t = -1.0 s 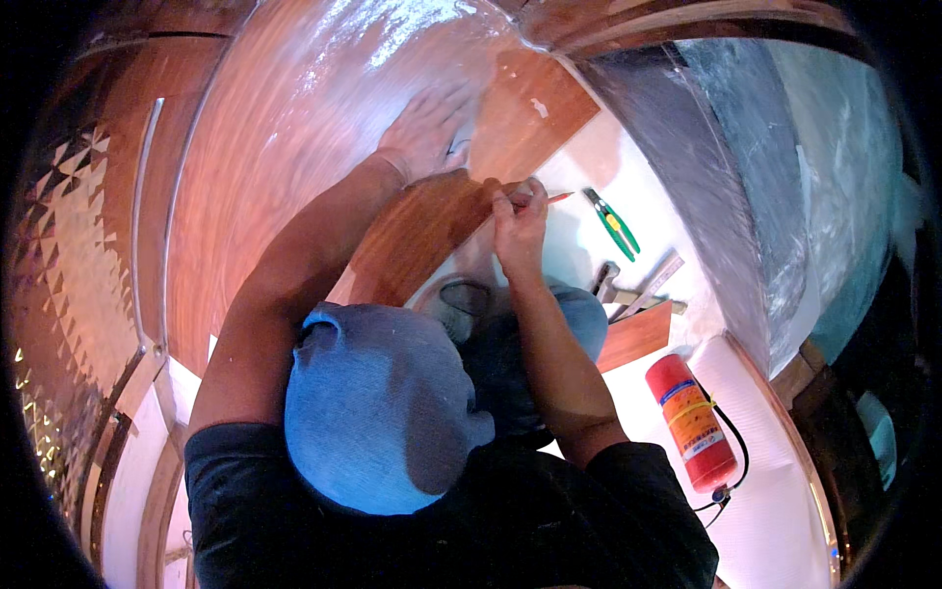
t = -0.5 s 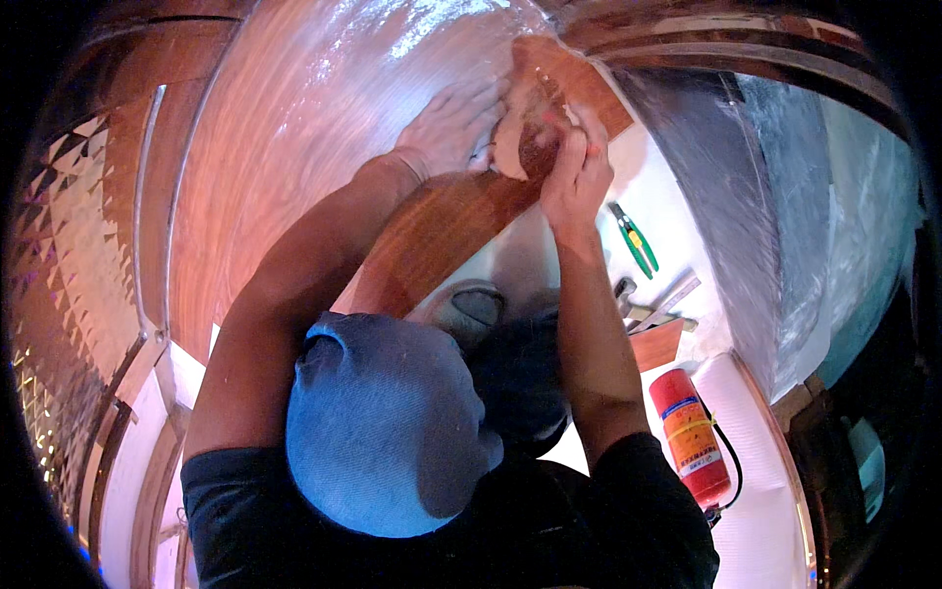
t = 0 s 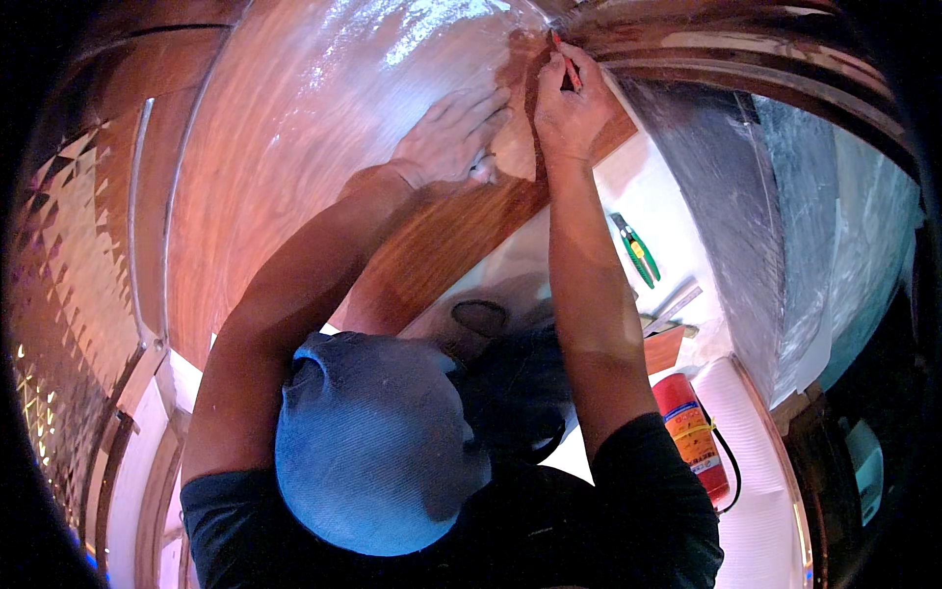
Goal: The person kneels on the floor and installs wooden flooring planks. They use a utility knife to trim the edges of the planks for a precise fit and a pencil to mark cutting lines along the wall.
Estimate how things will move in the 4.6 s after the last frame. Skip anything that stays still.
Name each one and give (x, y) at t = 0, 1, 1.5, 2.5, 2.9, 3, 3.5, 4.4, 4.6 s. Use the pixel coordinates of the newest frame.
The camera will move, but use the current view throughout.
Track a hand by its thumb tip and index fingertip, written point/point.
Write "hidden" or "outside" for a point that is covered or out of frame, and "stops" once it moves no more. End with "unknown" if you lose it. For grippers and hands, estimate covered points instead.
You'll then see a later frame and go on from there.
red pencil: (565, 60) (561, 65) (560, 65) (562, 65) (562, 67) (563, 68) (561, 70) (567, 80) (568, 81)
right hand: (554, 56)/(560, 47) (548, 61)/(554, 52) (549, 61)/(552, 52) (549, 60)/(555, 55) (552, 64)/(557, 58) (554, 64)/(558, 58) (551, 69)/(556, 62) (560, 76)/(563, 67) (561, 76)/(564, 65)

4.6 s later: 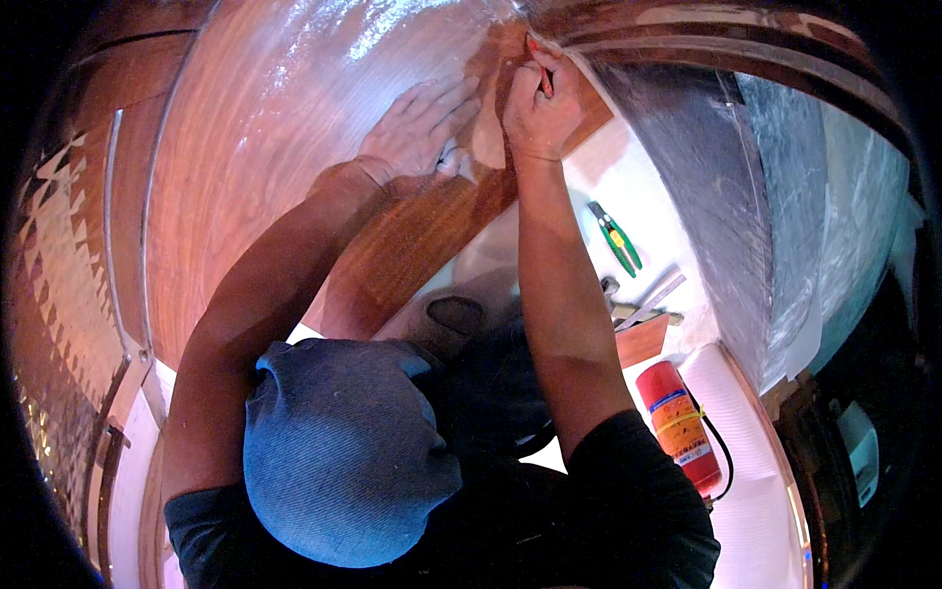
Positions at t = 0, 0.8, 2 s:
red pencil: (540, 68) (548, 78) (642, 194)
left hand: (451, 148)/(475, 98) (450, 148)/(476, 96) (438, 129)/(451, 82)
right hand: (532, 62)/(535, 51) (542, 73)/(542, 62) (497, 195)/(495, 191)

